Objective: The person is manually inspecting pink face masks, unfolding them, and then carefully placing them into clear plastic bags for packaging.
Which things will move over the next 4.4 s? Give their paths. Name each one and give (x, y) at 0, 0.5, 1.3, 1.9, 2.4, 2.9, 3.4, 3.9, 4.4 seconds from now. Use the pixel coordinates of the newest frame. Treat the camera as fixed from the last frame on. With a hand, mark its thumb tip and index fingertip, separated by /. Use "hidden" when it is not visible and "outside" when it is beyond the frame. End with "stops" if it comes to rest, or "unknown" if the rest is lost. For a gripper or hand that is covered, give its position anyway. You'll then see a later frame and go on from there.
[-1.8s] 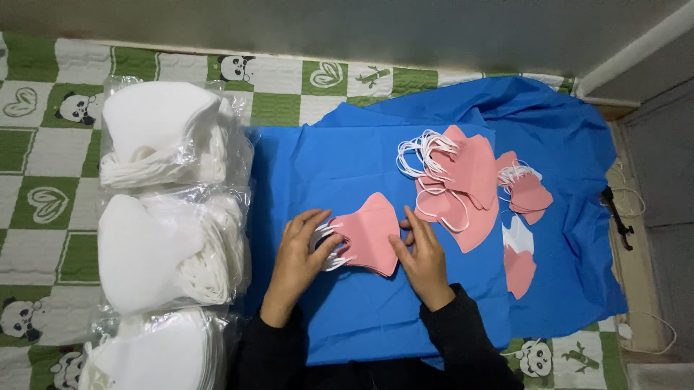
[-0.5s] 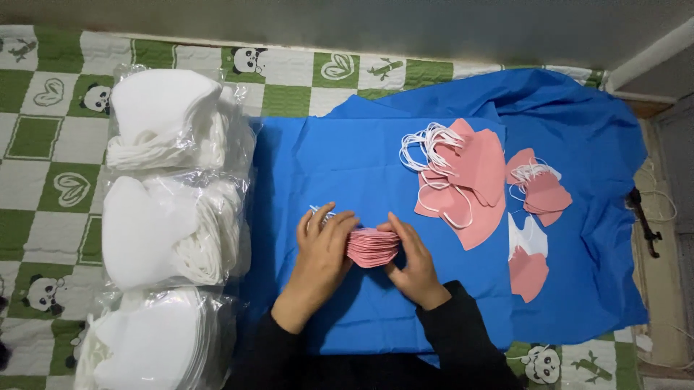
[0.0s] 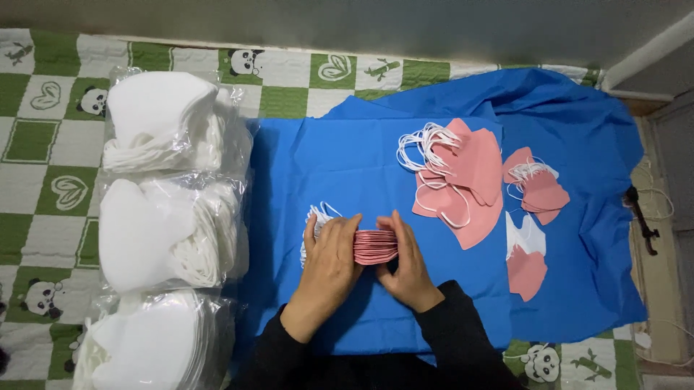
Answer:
left hand: (361, 252)/(360, 213) (353, 250)/(362, 213) (363, 248)/(371, 223) (331, 259)/(331, 238) (336, 255)/(327, 235) (326, 239)/(319, 228) (325, 241)/(318, 228) (321, 241)/(315, 228) (314, 239)/(307, 222)
right hand: (380, 255)/(394, 210) (361, 274)/(384, 222) (365, 267)/(387, 218) (380, 250)/(392, 227) (519, 239)/(530, 227) (485, 319)/(510, 306) (474, 369)/(494, 346) (526, 361)/(558, 366) (641, 335)/(650, 325)

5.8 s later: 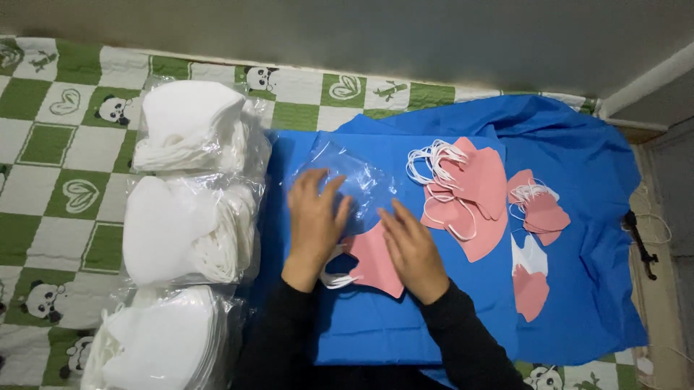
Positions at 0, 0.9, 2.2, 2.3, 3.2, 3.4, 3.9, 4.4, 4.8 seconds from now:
stack of pink face masks: (373, 260) (379, 257) (369, 232) (370, 232) (372, 233) (372, 230) (374, 206) (376, 189) (374, 182)
clear plastic bag: (345, 184) (354, 181) (355, 173) stops
left hand: (351, 199)/(345, 178) (344, 213)/(357, 189) (356, 202)/(364, 187) (356, 203)/(365, 186) (348, 211)/(365, 200) (346, 212)/(364, 201) (340, 209)/(341, 205) (342, 207)/(344, 205) (345, 214)/(351, 206)
right hand: (386, 233)/(379, 210) (382, 257)/(408, 227) (379, 225)/(382, 195) (380, 225)/(390, 201) (376, 285)/(373, 229) (387, 257)/(369, 233) (384, 236)/(372, 210) (379, 218)/(360, 188) (378, 206)/(356, 181)

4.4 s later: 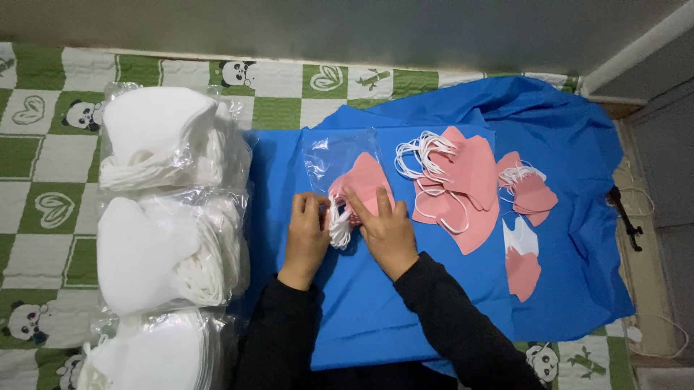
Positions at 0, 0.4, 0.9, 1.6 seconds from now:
left hand: (326, 210)/(328, 208) (330, 216)/(335, 209) (330, 223)/(341, 220) (353, 221)/(350, 184)
right hand: (367, 217)/(344, 188) (364, 205)/(340, 180) (371, 202)/(352, 177) (373, 217)/(370, 198)

